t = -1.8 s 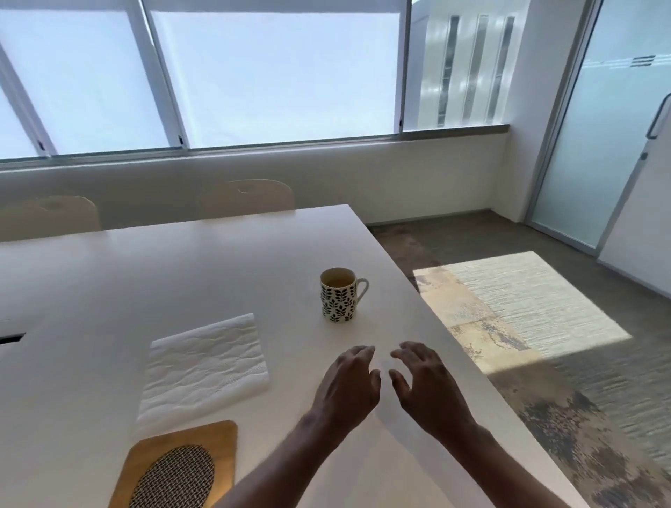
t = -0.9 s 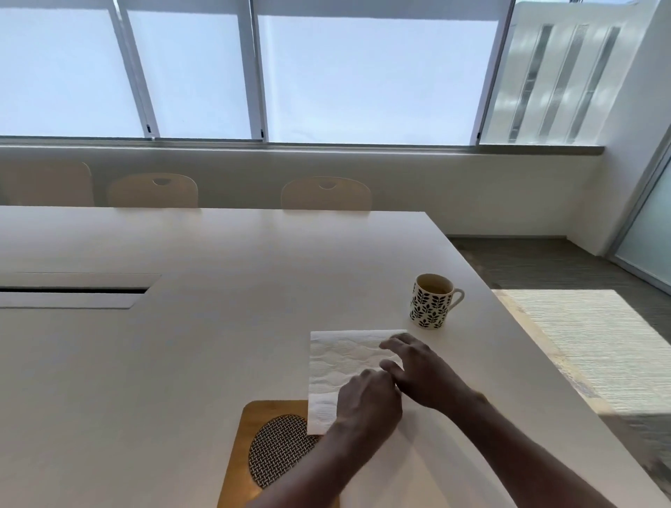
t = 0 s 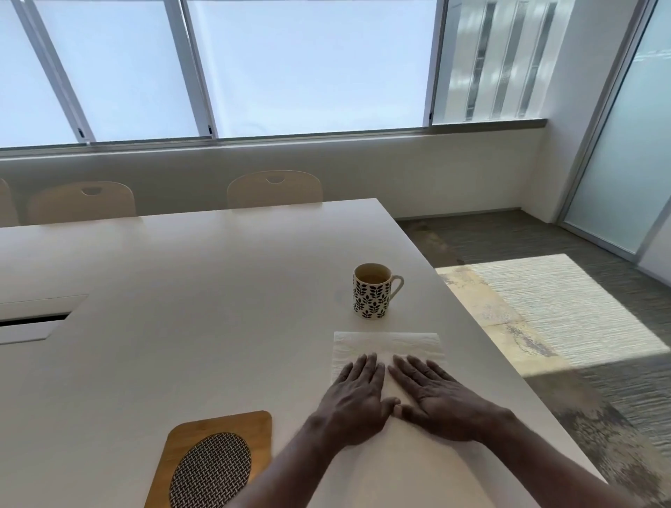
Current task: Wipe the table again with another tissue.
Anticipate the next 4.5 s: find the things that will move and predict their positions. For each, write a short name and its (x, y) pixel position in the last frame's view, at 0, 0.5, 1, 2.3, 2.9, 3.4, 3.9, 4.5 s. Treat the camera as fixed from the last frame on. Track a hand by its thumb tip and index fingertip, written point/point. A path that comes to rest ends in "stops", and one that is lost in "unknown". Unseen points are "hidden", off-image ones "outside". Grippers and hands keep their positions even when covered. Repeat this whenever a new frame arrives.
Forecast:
white paper tissue: (386, 372) (355, 353) (361, 369) (358, 364) (373, 399) (404, 400) (369, 379) (396, 356)
left hand: (393, 393)/(378, 354) (366, 372)/(338, 337) (393, 417)/(355, 355) (397, 406)/(344, 351) (400, 444)/(368, 386) (391, 408)/(399, 404) (368, 361)/(377, 365) (398, 370)/(415, 340)
right hand: (392, 403)/(388, 358) (357, 362)/(366, 327) (362, 389)/(362, 346) (360, 376)/(367, 336) (384, 432)/(372, 387) (416, 404)/(408, 406) (374, 375)/(361, 381) (397, 339)/(390, 332)

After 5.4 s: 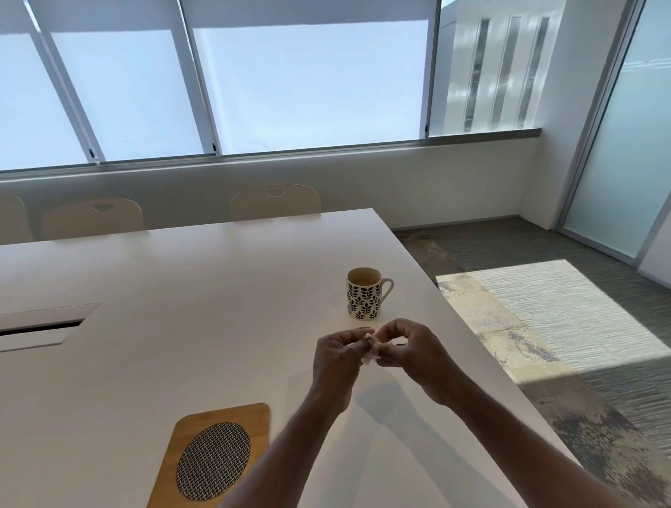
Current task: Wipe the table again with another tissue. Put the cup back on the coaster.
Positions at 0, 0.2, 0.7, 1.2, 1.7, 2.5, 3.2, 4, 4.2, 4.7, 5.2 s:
white paper tissue: (371, 347) (384, 341) (399, 324) (431, 339) (549, 365) outside outside hidden hidden hidden hidden
left hand: (374, 341)/(380, 339) (388, 340)/(388, 333) (399, 329)/(400, 318) (425, 339)/(439, 330) (545, 361)/(552, 373) outside (664, 426)/(655, 405) (502, 347)/(492, 315) (457, 341)/(445, 310) (363, 334)/(351, 307) (311, 341)/(300, 317)
right hand: (373, 343)/(377, 335) (385, 338)/(381, 329) (405, 326)/(399, 314) (424, 345)/(417, 322) (534, 359)/(539, 360) outside outside (511, 339)/(519, 321) (465, 334)/(473, 315) (373, 329)/(381, 308) (320, 342)/(328, 319)

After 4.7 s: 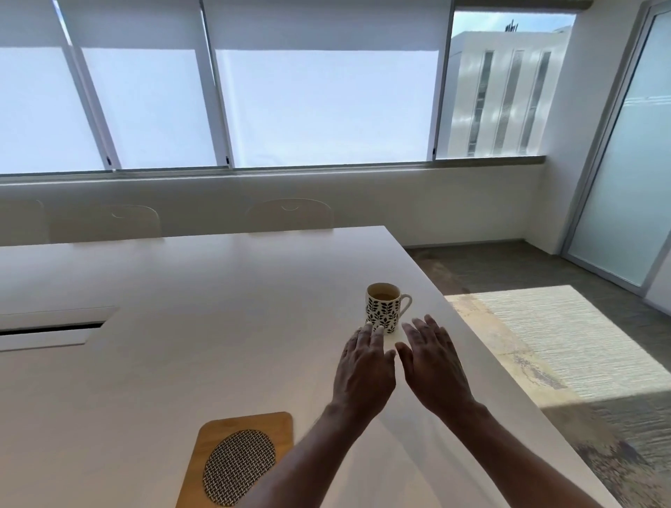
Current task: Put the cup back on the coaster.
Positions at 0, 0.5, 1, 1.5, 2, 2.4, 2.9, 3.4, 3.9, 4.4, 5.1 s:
wooden coaster with mesh center: (239, 466) (239, 466) (239, 466) (239, 466) (270, 449) (318, 409) (375, 399) (378, 399) (380, 400) stops
left hand: (390, 347)/(377, 320) (338, 353)/(327, 328) (278, 377)/(268, 353) (237, 425)/(218, 405) (240, 428)/(225, 420) (287, 399)/(276, 379) (352, 392)/(340, 366) (357, 394)/(349, 370) (356, 395)/(351, 379) (374, 350)/(357, 349) (398, 309)/(377, 298)
right hand: (399, 343)/(405, 323) (347, 353)/(353, 331) (290, 377)/(298, 354) (276, 412)/(289, 406) (283, 432)/(298, 432) (341, 407)/(348, 405) (401, 393)/(409, 388) (405, 392)/(414, 381) (402, 395)/(410, 384) (404, 343)/(422, 329) (405, 296)/(406, 291)

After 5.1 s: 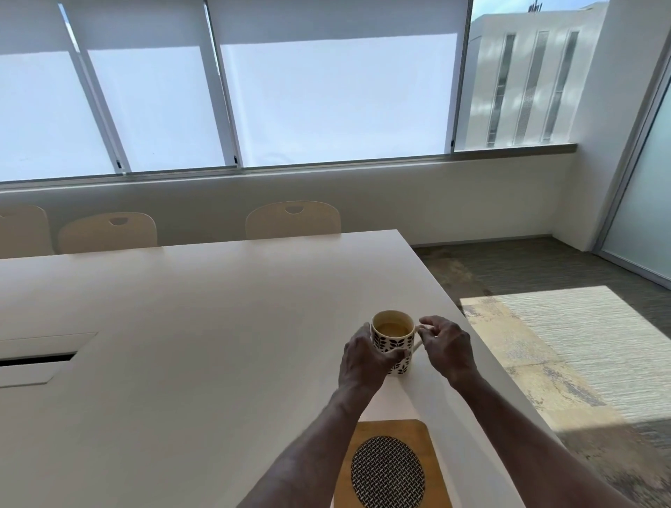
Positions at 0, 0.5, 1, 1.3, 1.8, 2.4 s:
black and white patterned mug: (392, 342) (392, 342) (391, 344) (390, 367) (390, 426) (389, 444)
left hand: (410, 350)/(384, 332) (408, 341)/(380, 326) (407, 345)/(376, 327) (410, 371)/(375, 345) (415, 439)/(376, 400) (418, 462)/(373, 415)
right hand: (419, 329)/(420, 321) (416, 328)/(416, 325) (417, 329)/(418, 324) (420, 350)/(420, 345) (422, 407)/(423, 404) (423, 424)/(424, 424)

